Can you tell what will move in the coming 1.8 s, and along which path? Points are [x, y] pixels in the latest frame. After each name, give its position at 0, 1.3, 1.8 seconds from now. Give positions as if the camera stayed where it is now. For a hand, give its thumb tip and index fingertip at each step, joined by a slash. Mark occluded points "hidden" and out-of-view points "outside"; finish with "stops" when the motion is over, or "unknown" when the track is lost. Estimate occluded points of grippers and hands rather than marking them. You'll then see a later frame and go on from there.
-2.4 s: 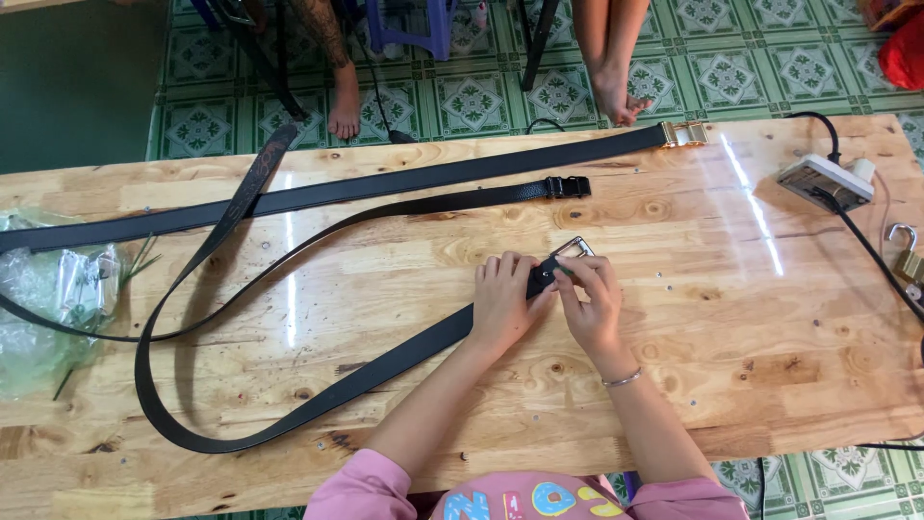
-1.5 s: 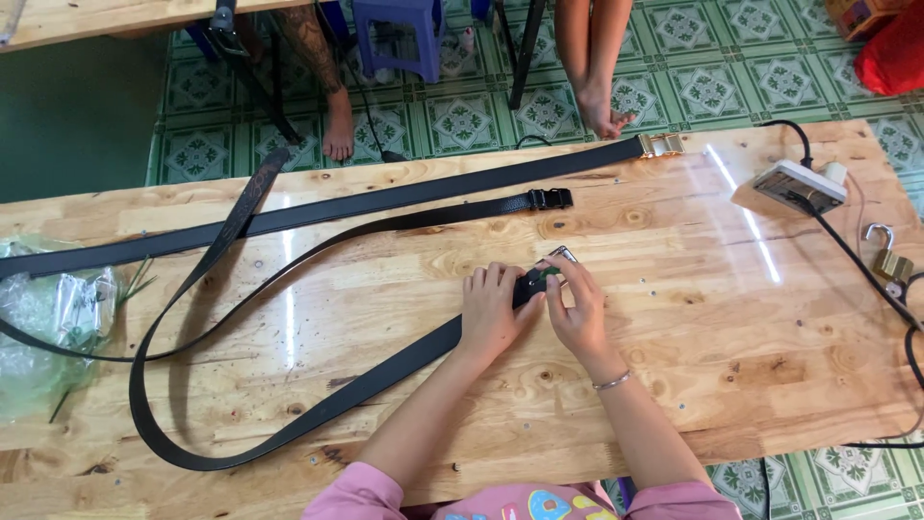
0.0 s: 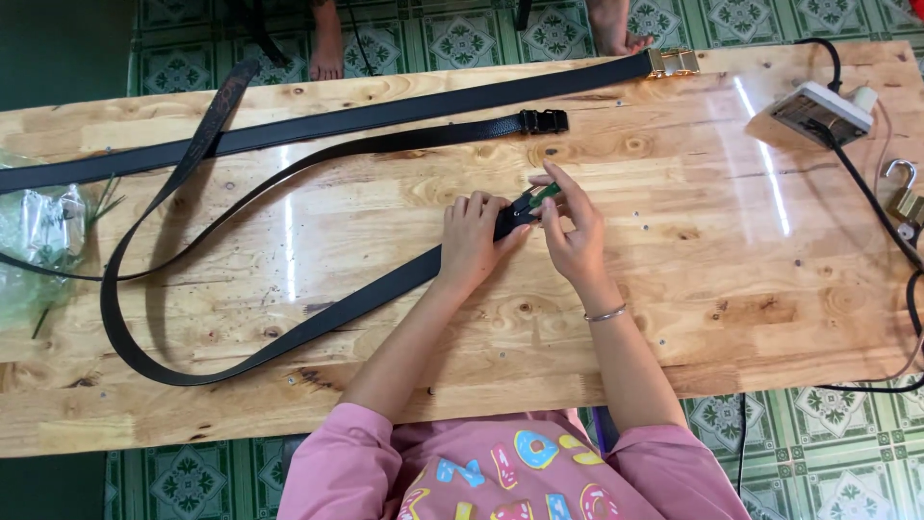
left hand: [525, 231]/[505, 208] [472, 195]/[475, 240] [475, 199]/[476, 242]
right hand: [549, 197]/[549, 162] [547, 196]/[545, 179] [534, 199]/[538, 182]

